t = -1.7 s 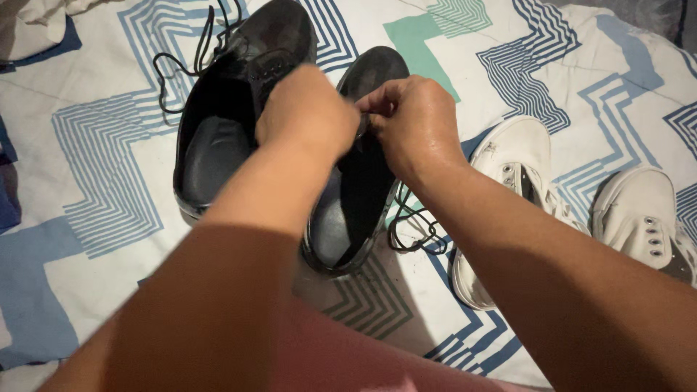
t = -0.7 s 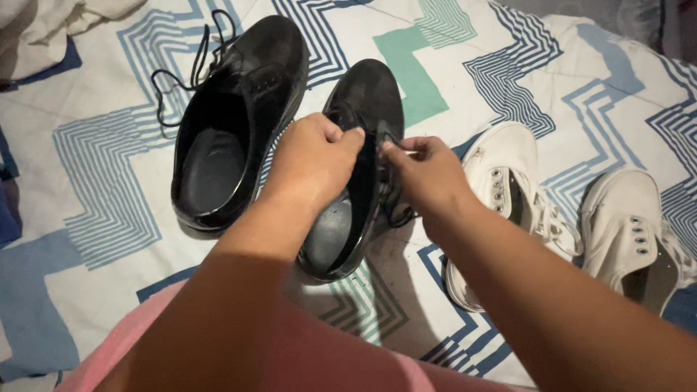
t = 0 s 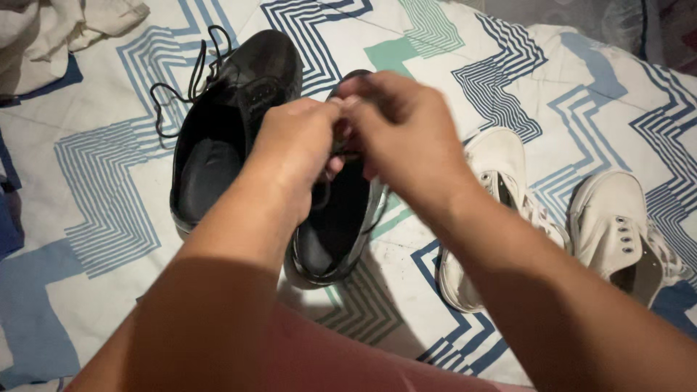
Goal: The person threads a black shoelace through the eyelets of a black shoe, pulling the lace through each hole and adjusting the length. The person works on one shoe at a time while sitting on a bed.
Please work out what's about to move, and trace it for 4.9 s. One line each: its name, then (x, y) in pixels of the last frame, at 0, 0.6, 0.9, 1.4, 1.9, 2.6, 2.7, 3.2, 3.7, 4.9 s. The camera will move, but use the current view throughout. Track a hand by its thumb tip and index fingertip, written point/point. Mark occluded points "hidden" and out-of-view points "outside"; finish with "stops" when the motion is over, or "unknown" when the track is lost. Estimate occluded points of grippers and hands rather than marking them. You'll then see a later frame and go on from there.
black leather shoe: (344, 183) (344, 183) (344, 183) (344, 183) (337, 203) (349, 229) (348, 229) (348, 238) (347, 230) (352, 191)
black shoelace: (348, 147) (390, 150) (393, 152) (386, 156) (365, 162) (382, 238) (385, 239) (372, 202) (381, 186) (364, 153)
left hand: (343, 106)/(348, 126) (371, 133)/(391, 156) (342, 153)/(347, 175) (332, 138)/(346, 165) (319, 114)/(335, 148) (372, 128)/(369, 165) (374, 128)/(372, 169) (395, 115)/(392, 176) (393, 69)/(396, 140) (326, 189)/(323, 189)
right hand: (350, 100)/(341, 101) (440, 75)/(406, 67) (451, 121)/(436, 116) (402, 187)/(434, 164) (365, 209)/(336, 180) (347, 168)/(359, 167) (346, 175)/(351, 188) (330, 156)/(341, 144) (359, 148)/(348, 163) (358, 125)/(342, 137)

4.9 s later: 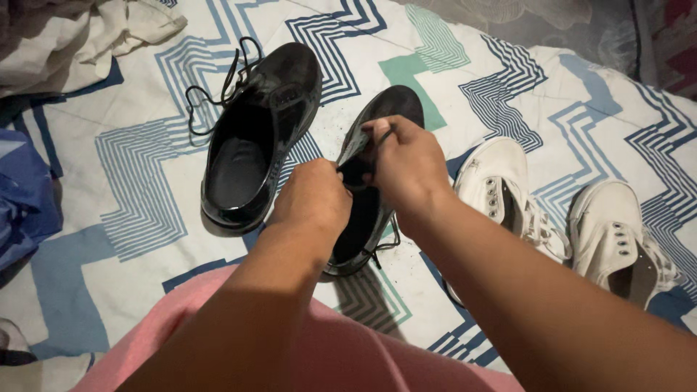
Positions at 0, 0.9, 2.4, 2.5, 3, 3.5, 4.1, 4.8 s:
black leather shoe: (366, 183) (367, 183) (381, 202) stops
black shoelace: (379, 147) (376, 245) (316, 205) (330, 209) (460, 201) (487, 148) (446, 168) (506, 151)
left hand: (341, 180)/(337, 181) (353, 192)/(354, 190) (388, 141)/(376, 172) (403, 132)/(393, 168) (505, 131)/(481, 170) (480, 70)/(486, 97) (419, 102)/(435, 106) (476, 99)/(491, 108)
right hand: (376, 119)/(359, 131) (369, 130)/(366, 143) (403, 91)/(380, 135) (424, 79)/(390, 127) (524, 74)/(476, 103) (541, 100)/(471, 160) (486, 181)/(470, 198) (523, 183)/(526, 138)

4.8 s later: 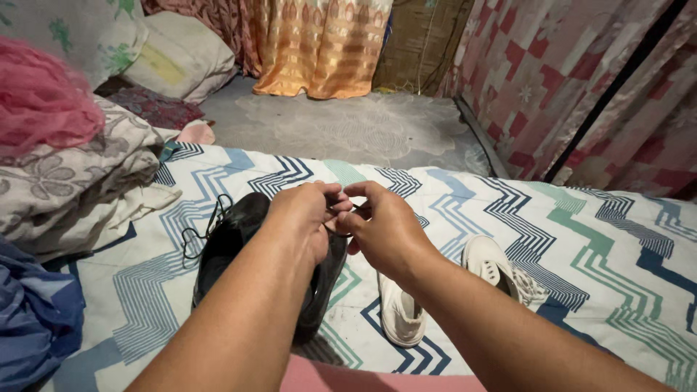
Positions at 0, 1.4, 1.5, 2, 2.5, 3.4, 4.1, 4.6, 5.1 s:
black shoelace: (344, 209) (348, 187) (352, 182) (359, 196) (361, 182) (344, 197) (337, 184) (333, 177) (308, 182)
left hand: (327, 186)/(337, 189) (347, 160)/(357, 158) (339, 162)/(347, 161) (328, 208)/(333, 193) (358, 187)/(368, 187) (368, 158)/(369, 171) (327, 160)/(334, 168) (317, 152)/(325, 164) (283, 107)/(297, 116)
right hand: (340, 220)/(343, 198) (358, 150)/(364, 165) (362, 146)/(368, 164) (366, 164)/(371, 175) (369, 161)/(364, 171) (344, 224)/(336, 218) (371, 186)/(367, 189) (354, 180)/(352, 184) (346, 253)/(344, 262)

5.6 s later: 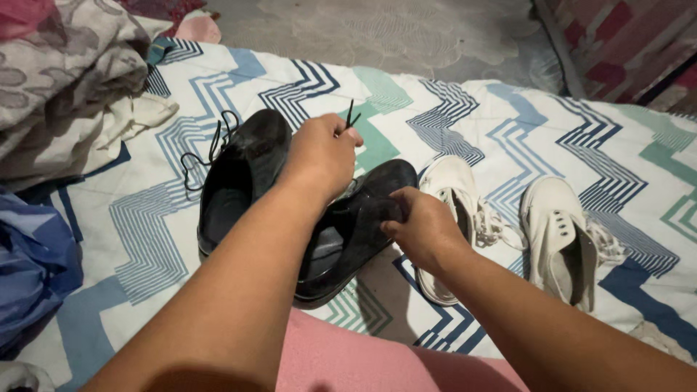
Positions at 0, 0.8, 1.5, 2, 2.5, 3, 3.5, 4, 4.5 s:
black leather shoe: (355, 226) (363, 214) (364, 216) (355, 222) (355, 222) (355, 222) (355, 222) (352, 208) (342, 205)
black shoelace: (351, 180) (348, 181) (359, 190) (350, 178) (377, 198) (372, 196) (373, 217) (376, 215) (358, 201)
left hand: (355, 135)/(352, 143) (360, 207)/(353, 206) (356, 206)/(348, 206) (353, 157)/(363, 158) (306, 181)/(297, 177) (377, 164)/(375, 177) (332, 197)/(335, 182) (342, 196)/(343, 185) (339, 171)/(343, 174)
right hand: (384, 226)/(393, 198) (388, 206)/(392, 214) (394, 210)/(396, 229) (357, 186)/(354, 189) (420, 176)/(405, 186) (377, 187)/(366, 204) (401, 201)/(394, 194) (391, 188)/(389, 194) (368, 185)/(365, 187)

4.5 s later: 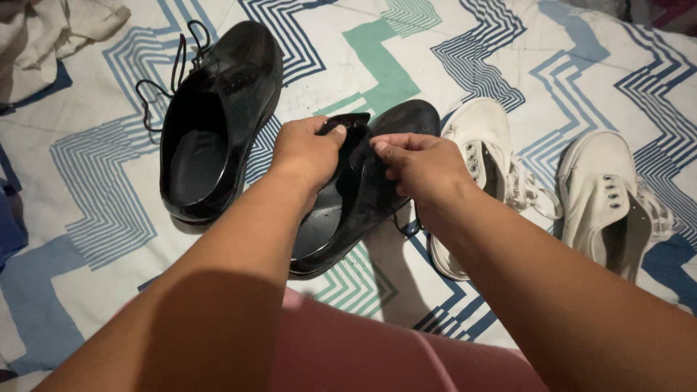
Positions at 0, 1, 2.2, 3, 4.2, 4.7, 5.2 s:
black leather shoe: (357, 187) (342, 182) (340, 181) (339, 183) (347, 188) (338, 192) (333, 196)
black shoelace: (366, 166) (360, 156) (355, 137) (355, 128) (353, 134) (342, 125) (339, 140)
left hand: (344, 128)/(348, 130) (343, 128)/(348, 130) (341, 131)/(349, 131) (348, 130)/(358, 128) (334, 141)/(330, 137) (329, 82)/(342, 85) (291, 89)/(291, 102)
right hand: (380, 148)/(375, 149) (363, 127)/(361, 129) (358, 129)/(360, 134) (357, 132)/(368, 116) (404, 127)/(398, 113) (364, 165)/(383, 133) (360, 170)/(395, 136)

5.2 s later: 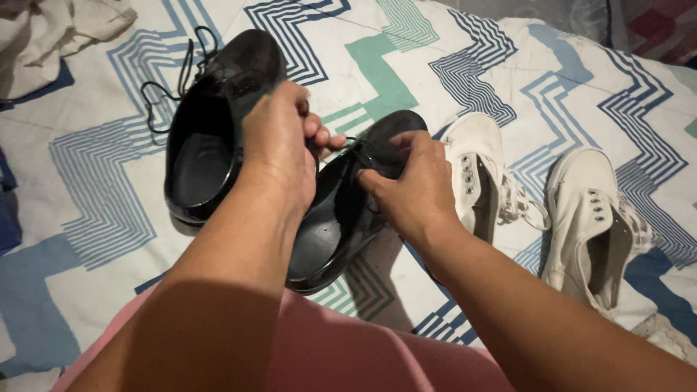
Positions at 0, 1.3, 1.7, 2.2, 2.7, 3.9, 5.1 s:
black shoelace: (348, 144) (342, 150) (356, 143) (345, 128) (345, 147) (359, 145) (352, 142)
left hand: (304, 90)/(304, 103) (338, 118)/(331, 130) (351, 154)/(331, 145) (325, 89)/(334, 109) (342, 107)/(344, 122) (358, 153)/(345, 153) (361, 162)/(338, 166)
right hand: (367, 175)/(402, 143) (368, 165)/(369, 153) (369, 165)/(367, 151) (367, 169)/(370, 156) (368, 170)/(372, 157) (369, 170)/(370, 156) (361, 153)/(357, 126)

